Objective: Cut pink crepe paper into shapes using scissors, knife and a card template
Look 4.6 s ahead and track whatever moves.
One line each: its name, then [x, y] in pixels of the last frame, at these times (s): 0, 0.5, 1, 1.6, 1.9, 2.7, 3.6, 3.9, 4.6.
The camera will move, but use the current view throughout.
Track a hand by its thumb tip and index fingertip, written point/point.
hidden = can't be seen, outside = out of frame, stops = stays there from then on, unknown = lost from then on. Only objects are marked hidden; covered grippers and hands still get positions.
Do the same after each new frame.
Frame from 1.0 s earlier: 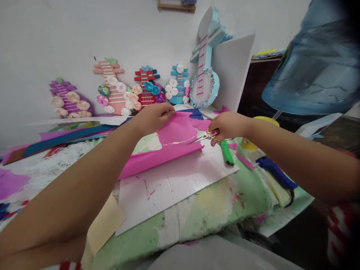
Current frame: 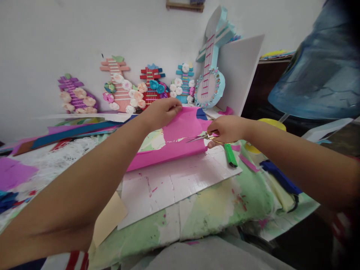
gold-handled scissors: [204, 137] [199, 138] [202, 137] [197, 133] [193, 138] [189, 139] [179, 142] [193, 136] [184, 143]
large pink crepe paper sheet: [168, 153] [167, 153] [167, 154] [166, 155] [166, 155] [163, 156] [160, 158] [141, 171] [141, 171]
small pink crepe paper piece: [182, 124] [178, 124] [179, 124] [178, 123] [177, 123] [172, 124] [170, 126] [165, 125] [157, 157]
left hand: [179, 108]/[180, 112] [176, 107]/[178, 111] [176, 109]/[177, 113] [172, 107]/[174, 110] [171, 106]/[173, 110] [167, 107]/[168, 112] [165, 106]/[168, 111] [156, 107]/[158, 113] [139, 153]/[152, 154]
right hand: [209, 147]/[213, 138] [206, 147]/[212, 139] [207, 147]/[214, 137] [198, 144]/[208, 133] [194, 147]/[205, 136] [193, 147]/[201, 138] [181, 153]/[193, 140] [193, 147]/[204, 139] [171, 156]/[177, 153]

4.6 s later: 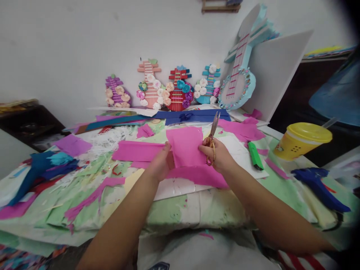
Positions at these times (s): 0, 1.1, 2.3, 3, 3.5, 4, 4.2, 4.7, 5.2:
gold-handled scissors: [211, 137] [213, 163] [213, 163] [210, 161] stops
small pink crepe paper piece: [186, 146] [184, 149] [186, 152] [186, 150] [187, 151] [188, 152] stops
left hand: [173, 140]/[182, 143] [176, 144]/[178, 138] [177, 146]/[179, 141] [178, 147]/[180, 143] [178, 147]/[179, 143] [180, 148]/[181, 144] stops
right hand: [199, 147]/[204, 145] [208, 169]/[216, 175] [207, 170]/[219, 173] [204, 170]/[217, 171] stops

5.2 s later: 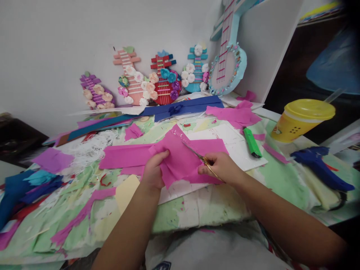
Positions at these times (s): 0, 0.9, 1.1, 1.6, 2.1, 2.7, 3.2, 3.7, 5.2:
gold-handled scissors: [202, 159] [203, 158] [203, 157] [203, 157] [203, 157] [204, 156] [204, 156] [205, 156] [204, 139]
small pink crepe paper piece: [177, 154] [181, 157] [181, 157] [183, 159] [183, 159] [185, 160] [186, 162] [186, 162] hidden
left hand: [169, 151]/[169, 147] [174, 154]/[175, 150] [174, 154]/[175, 150] [177, 155]/[179, 152] [177, 155]/[179, 152] [179, 156]/[179, 153] [183, 159]/[184, 157] [180, 157]/[182, 154] unknown
right hand: [196, 170]/[210, 170] [196, 169]/[212, 168] [196, 169]/[213, 167] [197, 168]/[213, 167] [197, 168]/[210, 168] [197, 167]/[209, 166] [197, 167]/[210, 167] [198, 168]/[209, 168] [209, 141]/[208, 141]

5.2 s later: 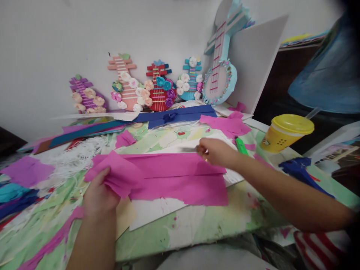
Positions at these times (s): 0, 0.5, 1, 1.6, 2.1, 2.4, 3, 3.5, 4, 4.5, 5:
gold-handled scissors: [198, 150] [203, 110] [185, 139] [218, 122] [205, 139] [199, 147] [183, 181] [192, 161] [179, 168] [195, 150] [194, 182]
large pink crepe paper sheet: [168, 175] [168, 175] [168, 175] [168, 175] [167, 176] [156, 175] [147, 170] [152, 177] [146, 175] [161, 173] [163, 177]
small pink crepe paper piece: hidden [130, 174] [146, 178] [206, 143] [226, 122] stops
right hand: [203, 152]/[202, 152] [204, 117]/[205, 119] [178, 151]/[185, 151] [202, 143]/[204, 141] unknown

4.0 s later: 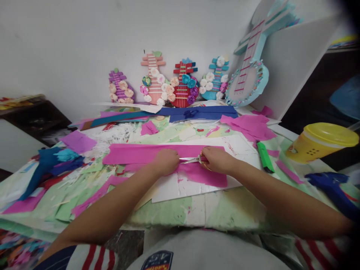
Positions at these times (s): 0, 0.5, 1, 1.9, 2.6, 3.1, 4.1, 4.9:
gold-handled scissors: [197, 160] [216, 146] [211, 175] [193, 162] [199, 166] [203, 128] [205, 137] [202, 144]
large pink crepe paper sheet: [169, 160] [183, 160] [184, 165] [181, 168] [180, 164] [201, 167] [196, 170] [191, 168]
left hand: [178, 161]/[176, 163] [184, 162]/[182, 163] [180, 170]/[179, 172] [178, 181]/[176, 178] [175, 180]/[176, 182] [182, 190]/[184, 187] [147, 149]/[147, 153] [165, 152]/[164, 154]
right hand: [203, 163]/[205, 161] [222, 152]/[222, 152] [218, 175]/[219, 174] [197, 167]/[202, 169] [206, 166]/[206, 167] [207, 132]/[207, 134] [211, 138]/[212, 139] [210, 148]/[210, 148]

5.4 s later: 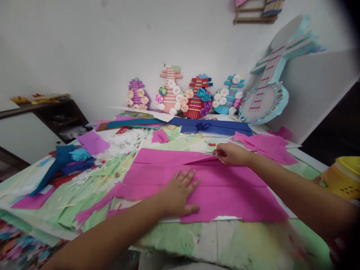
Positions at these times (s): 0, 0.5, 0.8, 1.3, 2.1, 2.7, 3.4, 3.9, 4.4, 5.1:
gold-handled scissors: [217, 153] [211, 132] [203, 151] [201, 136] [195, 163] [192, 170] [198, 166] [194, 178] [194, 186] [245, 169]
large pink crepe paper sheet: [201, 184] [202, 186] [202, 190] [199, 186] [197, 196] [199, 200] stops
cream card template: [143, 215] [143, 215] [143, 215] [143, 215] [143, 215] [143, 215] [142, 228] [137, 235] [154, 224] [178, 209]
left hand: [200, 209]/[199, 180] [204, 224]/[204, 191] [206, 226]/[205, 192] [207, 231]/[205, 195] outside/[201, 225] [144, 234]/[143, 220] [146, 237]/[144, 219] [134, 244]/[141, 229] unknown
right hand: [221, 157]/[220, 157] [212, 139]/[214, 139] [205, 158]/[207, 154] [203, 141]/[204, 141] [192, 176]/[200, 168] [190, 183]/[199, 176] [194, 183]/[200, 169] [192, 196]/[197, 180] [195, 204]/[196, 184] [246, 173]/[259, 179]

